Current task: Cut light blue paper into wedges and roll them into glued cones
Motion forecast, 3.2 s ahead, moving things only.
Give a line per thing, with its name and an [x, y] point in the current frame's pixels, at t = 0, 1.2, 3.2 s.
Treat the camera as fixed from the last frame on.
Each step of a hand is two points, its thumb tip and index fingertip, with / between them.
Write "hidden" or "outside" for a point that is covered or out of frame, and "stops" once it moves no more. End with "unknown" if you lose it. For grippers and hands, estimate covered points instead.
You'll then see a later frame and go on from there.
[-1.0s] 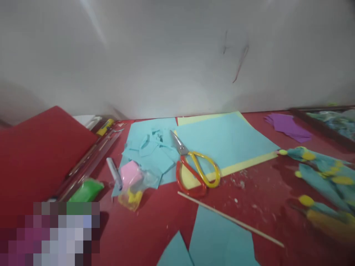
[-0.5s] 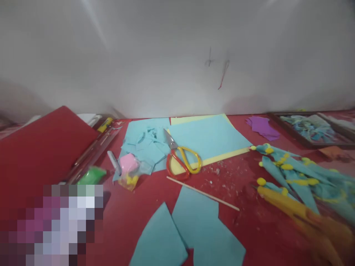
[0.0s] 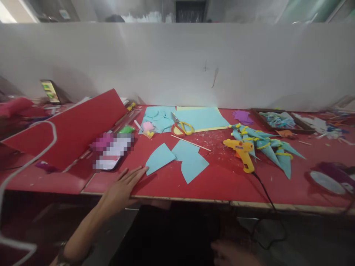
light blue paper wedge: [160, 158] [160, 158] [173, 138]
left hand: [143, 193]/[149, 170] [145, 198]/[153, 172] [170, 133]/[165, 120]
right hand: [212, 264]/[204, 259] [231, 191]/[229, 185] [181, 134]/[182, 138]

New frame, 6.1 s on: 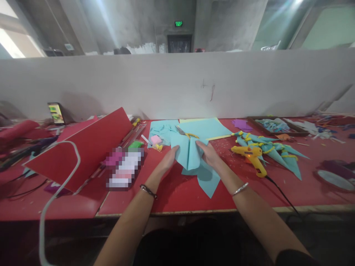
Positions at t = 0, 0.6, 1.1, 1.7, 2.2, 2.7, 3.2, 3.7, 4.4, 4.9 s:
light blue paper wedge: [182, 151] [180, 165] [179, 166] [177, 164] [175, 157] [174, 147] [171, 145] [157, 136] [180, 140] [183, 185]
light blue paper wedge: [194, 153] [193, 163] [193, 163] [191, 160] [193, 149] [195, 146] [194, 146] [204, 132] [195, 139] [187, 145]
left hand: [179, 145]/[184, 148] [180, 146]/[181, 155] [180, 146]/[177, 155] [176, 145]/[172, 154] [173, 143]/[169, 152] [173, 141]/[173, 143] [160, 138]/[162, 145] [146, 138]/[148, 144] [170, 138]/[170, 146] [167, 196]/[181, 185]
right hand: [195, 141]/[194, 139] [189, 147]/[189, 147] [192, 144]/[191, 147] [191, 145]/[193, 149] [198, 140]/[197, 142] [200, 138]/[198, 139] [201, 137]/[201, 140] [213, 134]/[212, 137] [193, 140]/[190, 134] [207, 197]/[203, 179]

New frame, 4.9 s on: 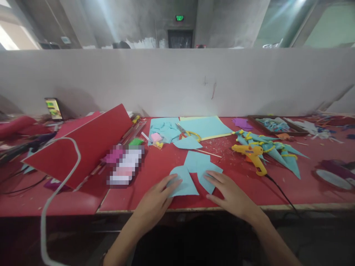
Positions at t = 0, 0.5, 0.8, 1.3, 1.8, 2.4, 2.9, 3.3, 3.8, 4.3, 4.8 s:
light blue paper wedge: [183, 183] [184, 182] [186, 188] [187, 181] [186, 179] [187, 179] [190, 182] [196, 175] [189, 192] [189, 186] [188, 183]
light blue paper wedge: [209, 177] [202, 164] stops
left hand: [167, 193]/[182, 182] [173, 196]/[183, 183] [173, 203]/[185, 195] [180, 192]/[185, 192] [184, 189]/[183, 189] [185, 185]/[180, 191] [179, 191]/[187, 191] [183, 184]/[180, 168] [174, 198]/[186, 192] [181, 198]/[186, 194] [183, 188]/[177, 195]
right hand: [207, 194]/[203, 177] [199, 191]/[194, 180] [200, 200]/[195, 193] [201, 192]/[197, 192] [204, 188]/[202, 192] [203, 186]/[205, 192] [203, 196]/[195, 187] [205, 182]/[201, 178] [205, 194]/[200, 193] [206, 192]/[204, 195] [205, 189]/[205, 193]

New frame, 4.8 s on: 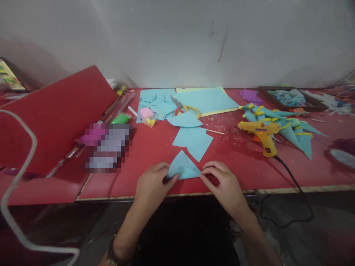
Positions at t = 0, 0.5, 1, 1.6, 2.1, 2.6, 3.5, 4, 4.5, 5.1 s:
left hand: [177, 173]/[171, 179] [176, 172]/[170, 178] [150, 153]/[144, 137] [172, 179]/[164, 151] [176, 175]/[172, 178] [176, 175]/[171, 180] [174, 174]/[167, 182] [168, 175]/[164, 183] [172, 185]/[176, 184] [173, 171]/[168, 179]
right hand: [202, 173]/[202, 177] [208, 172]/[202, 172] [199, 182]/[187, 177] [199, 181]/[188, 174] [202, 172]/[200, 174] [198, 173]/[200, 175] [200, 171]/[201, 178] [201, 172]/[200, 177] [200, 176]/[197, 179] [200, 174]/[202, 181]

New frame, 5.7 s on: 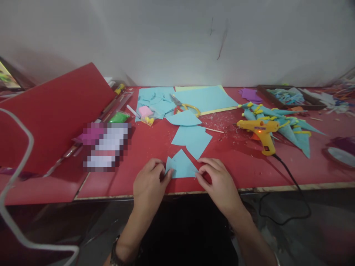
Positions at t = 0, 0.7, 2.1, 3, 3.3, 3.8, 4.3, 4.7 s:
light blue paper wedge: [181, 166] [181, 162] [175, 185] [193, 180] [193, 177] [191, 172] stops
left hand: [171, 168]/[163, 180] [175, 181]/[192, 175] [179, 207]/[181, 181] [179, 189]/[187, 188] [180, 186]/[183, 181] [181, 180]/[177, 182] [177, 177]/[170, 184] [174, 176]/[167, 182]
right hand: [199, 173]/[201, 180] [199, 172]/[197, 173] [187, 201]/[176, 188] [203, 181]/[191, 180] [202, 181]/[191, 180] [193, 179]/[196, 182] [191, 171]/[199, 177] [192, 169]/[199, 176]

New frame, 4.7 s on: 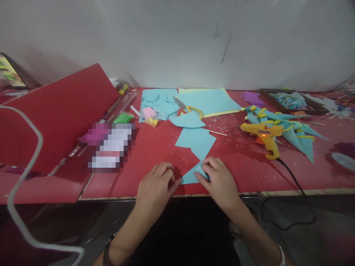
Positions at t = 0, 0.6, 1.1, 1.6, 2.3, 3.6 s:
left hand: [178, 178]/[171, 183] [171, 185]/[192, 184] [157, 192]/[175, 186] [160, 195]/[175, 185] [155, 190]/[174, 187] [157, 200]/[168, 193]
right hand: [196, 171]/[203, 178] [196, 172]/[200, 175] [197, 171]/[198, 168] [188, 195]/[179, 185] [215, 197]/[205, 180] [197, 185]/[192, 169]

